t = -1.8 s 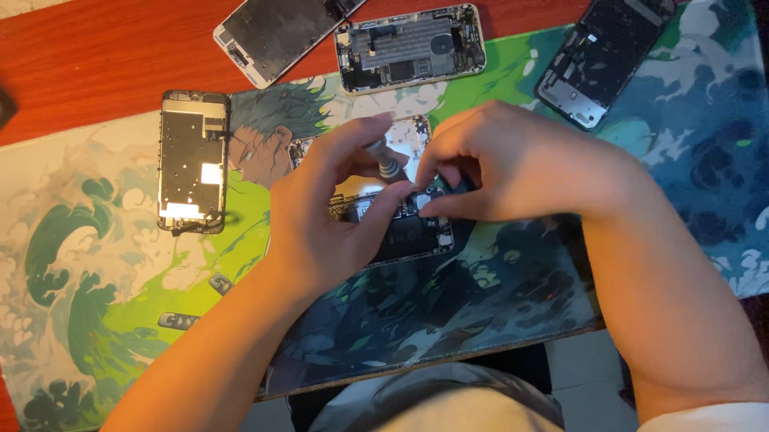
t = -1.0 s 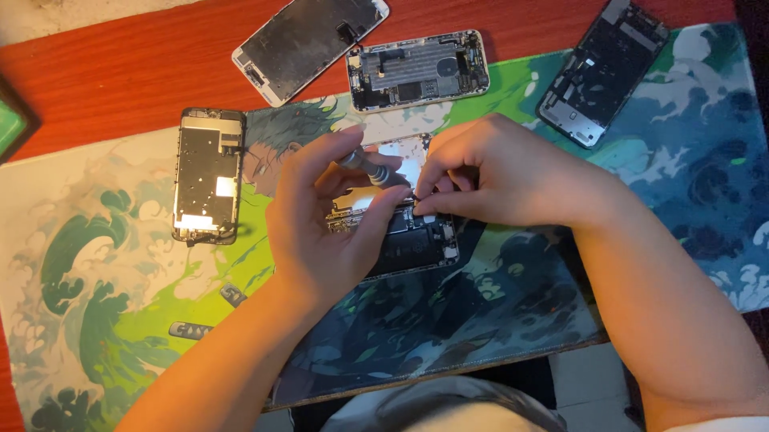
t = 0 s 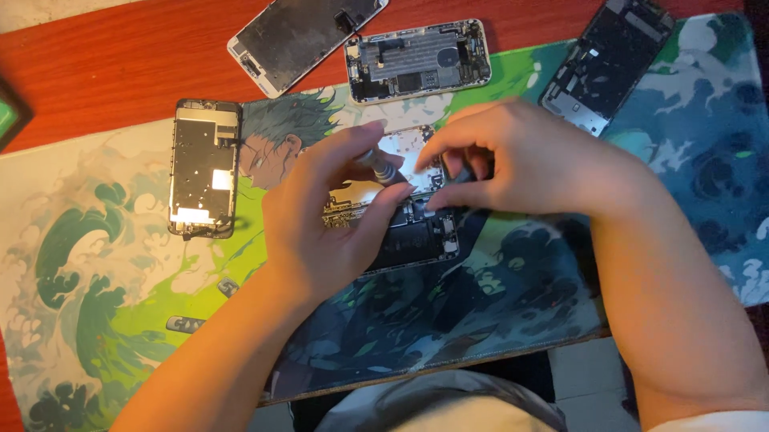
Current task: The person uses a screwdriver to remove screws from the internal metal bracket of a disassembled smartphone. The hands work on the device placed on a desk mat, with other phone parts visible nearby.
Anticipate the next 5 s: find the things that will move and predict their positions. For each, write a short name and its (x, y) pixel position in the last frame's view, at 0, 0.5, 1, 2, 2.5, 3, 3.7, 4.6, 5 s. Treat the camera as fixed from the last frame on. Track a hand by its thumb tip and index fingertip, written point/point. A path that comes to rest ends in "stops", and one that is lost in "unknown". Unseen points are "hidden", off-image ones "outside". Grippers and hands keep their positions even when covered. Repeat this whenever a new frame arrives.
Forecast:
gray precision screwdriver: (382, 167) (403, 184) (403, 183) (408, 181) (411, 180) (342, 120) (303, 105) (339, 133) (343, 135)
left hand: (404, 189)/(371, 135) (419, 203)/(409, 152) (417, 204)/(413, 154) (425, 221)/(441, 236) (406, 198)/(421, 141) (358, 137)/(322, 71) (326, 133)/(296, 56) (367, 156)/(327, 84) (370, 161)/(331, 88)
right hand: (435, 205)/(423, 173) (446, 201)/(471, 181) (446, 202)/(469, 179) (445, 202)/(464, 176) (443, 200)/(471, 178) (438, 196)/(461, 177) (409, 166)/(405, 144) (381, 187)/(386, 180) (381, 186)/(388, 179)

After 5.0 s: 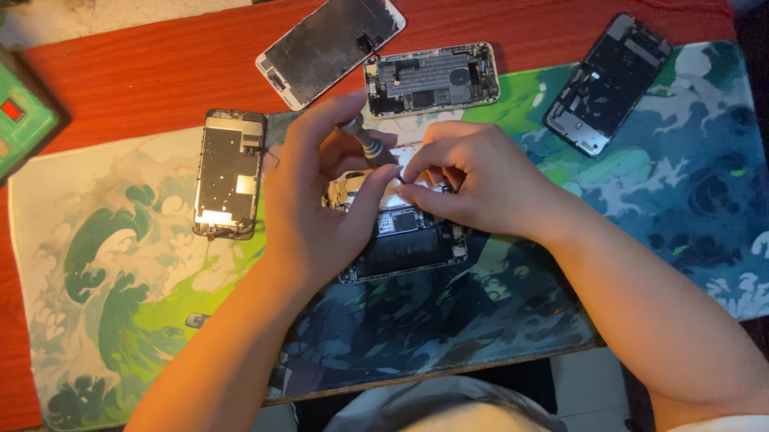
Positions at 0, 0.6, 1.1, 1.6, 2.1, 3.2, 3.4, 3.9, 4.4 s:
gray precision screwdriver: (370, 145) (388, 159) (383, 155) (379, 154) (374, 155) (378, 157) (375, 157) (370, 154) (349, 137)
left hand: (392, 169)/(363, 103) (401, 174)/(387, 122) (399, 172)/(378, 116) (395, 171)/(369, 115) (390, 169)/(362, 115) (392, 171)/(366, 119) (391, 172)/(359, 119) (390, 170)/(351, 114) (375, 153)/(325, 89)
right hand: (399, 193)/(405, 187) (409, 192)/(412, 185) (406, 192)/(412, 185) (403, 191)/(409, 182) (405, 187)/(410, 181) (406, 188)/(411, 179) (404, 188)/(408, 182) (404, 188)/(408, 183) (432, 148)/(440, 155)

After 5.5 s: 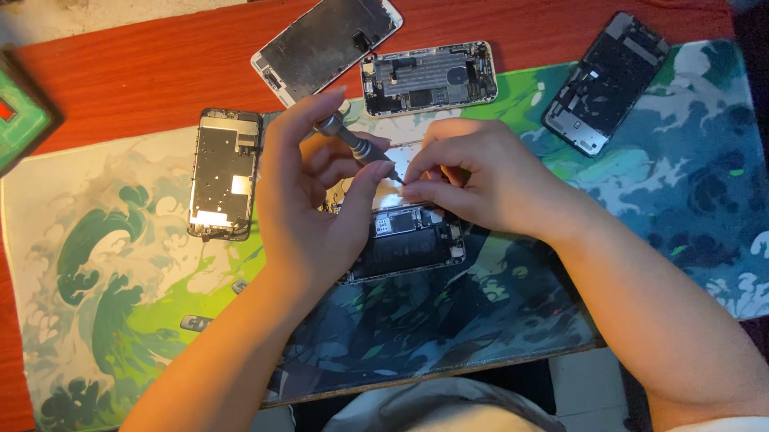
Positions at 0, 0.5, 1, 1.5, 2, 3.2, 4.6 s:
gray precision screwdriver: (358, 145) (362, 151) (369, 155) (367, 154) (367, 153) (370, 153) (378, 162)
left hand: (385, 166)/(341, 103) (384, 168)/(348, 111) (390, 168)/(360, 118) (387, 167)/(356, 118) (387, 168)/(356, 118) (389, 168)/(359, 113) (391, 189)/(381, 126)
right hand: (401, 198)/(405, 189) (403, 196)/(407, 188) (402, 194)/(407, 188) (399, 199)/(408, 188) (399, 197)/(408, 186) (399, 198)/(405, 188) (446, 216)/(482, 195)

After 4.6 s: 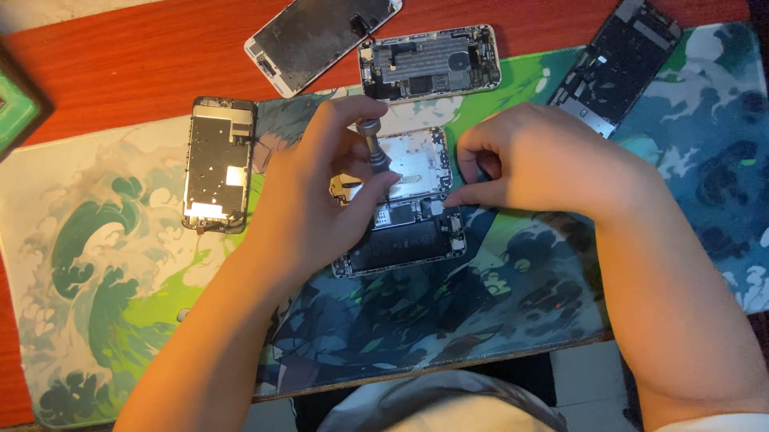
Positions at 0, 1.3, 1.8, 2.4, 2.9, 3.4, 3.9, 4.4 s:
gray precision screwdriver: (376, 152) (394, 162) (393, 158) (408, 175) (460, 230) stops
left hand: (390, 181)/(379, 114) (407, 180)/(383, 126) (405, 179)/(380, 127) (419, 193)/(403, 137) (464, 246)/(476, 207) (466, 248)/(476, 207) (466, 249)/(473, 203) (463, 248)/(471, 200)
right hand: (447, 208)/(484, 186) (429, 205)/(424, 178) (421, 198)/(428, 191) (440, 199)/(435, 189) (467, 201)/(486, 186) stops

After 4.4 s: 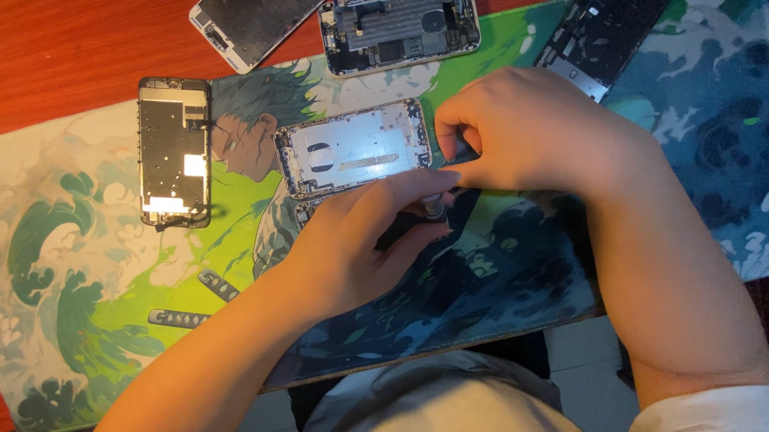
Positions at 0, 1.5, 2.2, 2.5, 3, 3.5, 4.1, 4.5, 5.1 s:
gray precision screwdriver: (433, 206) (359, 144) (394, 170) (424, 198) (431, 204) (436, 219) hidden hidden hidden
left hand: (441, 229)/(445, 177) (385, 170)/(335, 111) (411, 192)/(385, 136) (436, 222)/(435, 170) (441, 228)/(443, 178) (447, 232)/(460, 192) (463, 257)/(486, 274) (454, 244)/(477, 270) (443, 220)/(471, 199)
right hand: (449, 181)/(465, 161) (412, 189)/(412, 178) (439, 164)/(458, 147) (448, 171)/(468, 151) (446, 168)/(467, 152) (436, 178)/(464, 151) (436, 178)/(465, 152) (437, 177)/(465, 148) (446, 179)/(461, 148)

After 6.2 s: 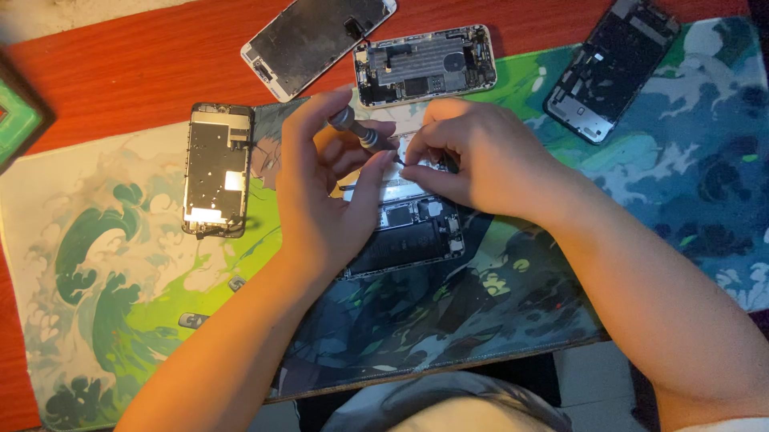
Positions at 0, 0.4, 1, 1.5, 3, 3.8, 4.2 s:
gray precision screwdriver: (365, 136) (373, 141) (371, 141) (425, 192) (395, 169) (394, 168) (433, 201)
left hand: (387, 157)/(350, 101) (390, 158)/(362, 109) (388, 160)/(363, 107) (436, 214)/(415, 159) (409, 190)/(375, 142) (410, 185)/(375, 139) (441, 216)/(437, 178)
right hand: (403, 177)/(412, 165) (401, 177)/(415, 168) (421, 169)/(418, 137) (449, 193)/(477, 167) (429, 200)/(430, 191) (433, 210)/(420, 180) (450, 178)/(483, 176)

